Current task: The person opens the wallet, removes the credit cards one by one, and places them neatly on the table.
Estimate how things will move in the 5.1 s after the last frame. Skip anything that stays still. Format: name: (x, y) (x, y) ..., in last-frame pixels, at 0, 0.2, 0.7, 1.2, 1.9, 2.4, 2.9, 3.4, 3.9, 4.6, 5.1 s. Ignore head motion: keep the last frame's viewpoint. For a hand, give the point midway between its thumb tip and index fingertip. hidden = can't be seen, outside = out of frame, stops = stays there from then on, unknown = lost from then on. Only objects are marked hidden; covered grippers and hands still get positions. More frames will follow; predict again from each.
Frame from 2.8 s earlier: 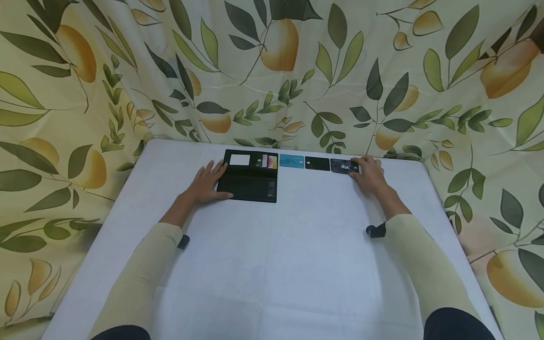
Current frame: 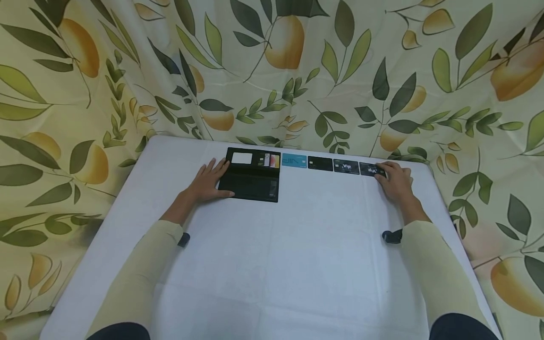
right hand: (386, 170) (386, 169) (386, 169) (386, 169) (379, 168) (357, 171) (338, 177) (321, 181) (308, 184) (291, 188) (285, 188)

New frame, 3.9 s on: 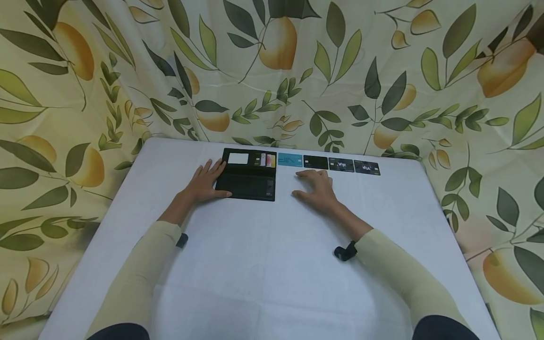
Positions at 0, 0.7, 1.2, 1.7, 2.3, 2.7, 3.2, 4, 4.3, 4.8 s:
right hand: (303, 183) (287, 187) (282, 187) (281, 187) (281, 187) (282, 187) (281, 187) (280, 188) (286, 189) (287, 188)

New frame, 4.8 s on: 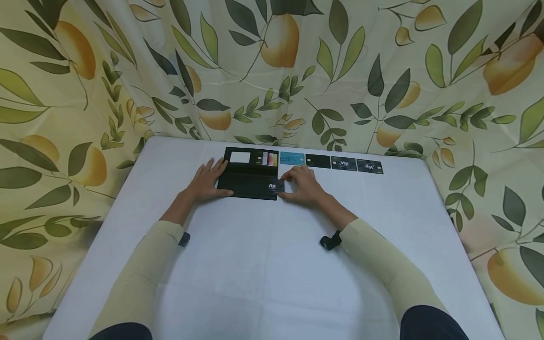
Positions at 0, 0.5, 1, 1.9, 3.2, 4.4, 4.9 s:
black VIP card: (273, 186) (274, 186) (280, 186) (292, 179) (293, 176) stops
right hand: (289, 187) (287, 188) (293, 187) (307, 180) (308, 177) stops

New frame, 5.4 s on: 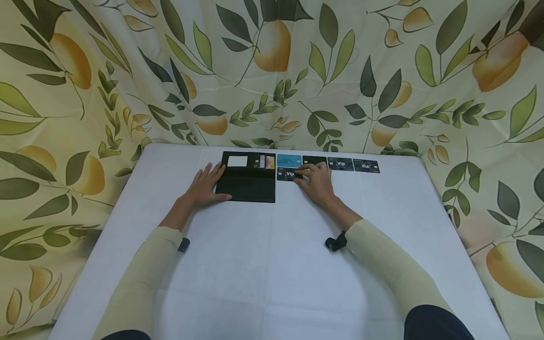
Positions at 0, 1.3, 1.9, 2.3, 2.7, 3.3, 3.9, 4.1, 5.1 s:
right hand: (304, 175) (290, 168) (276, 163) (270, 162) (268, 160) stops

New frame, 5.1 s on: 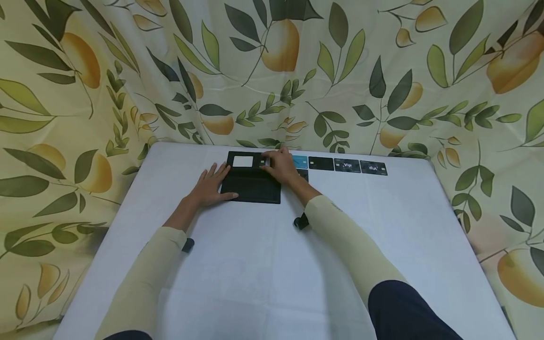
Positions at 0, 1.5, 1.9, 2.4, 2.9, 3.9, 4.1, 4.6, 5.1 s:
black VIP card: (263, 162) (265, 162) (267, 163) (269, 162) (274, 163) (288, 168) (291, 169) (294, 171) (300, 173)
right hand: (271, 161) (272, 161) (272, 161) (277, 162) (283, 163) (299, 168) (301, 169) (306, 171) (314, 174)

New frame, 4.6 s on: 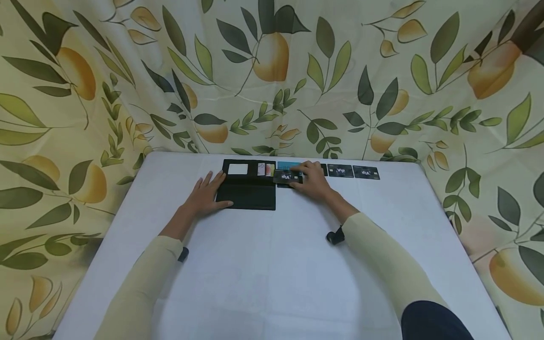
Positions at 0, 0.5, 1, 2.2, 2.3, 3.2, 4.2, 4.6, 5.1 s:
black VIP card: (288, 177) (294, 179) (302, 181) (317, 182) stops
right hand: (300, 176) (308, 180) (315, 181) (330, 182) stops

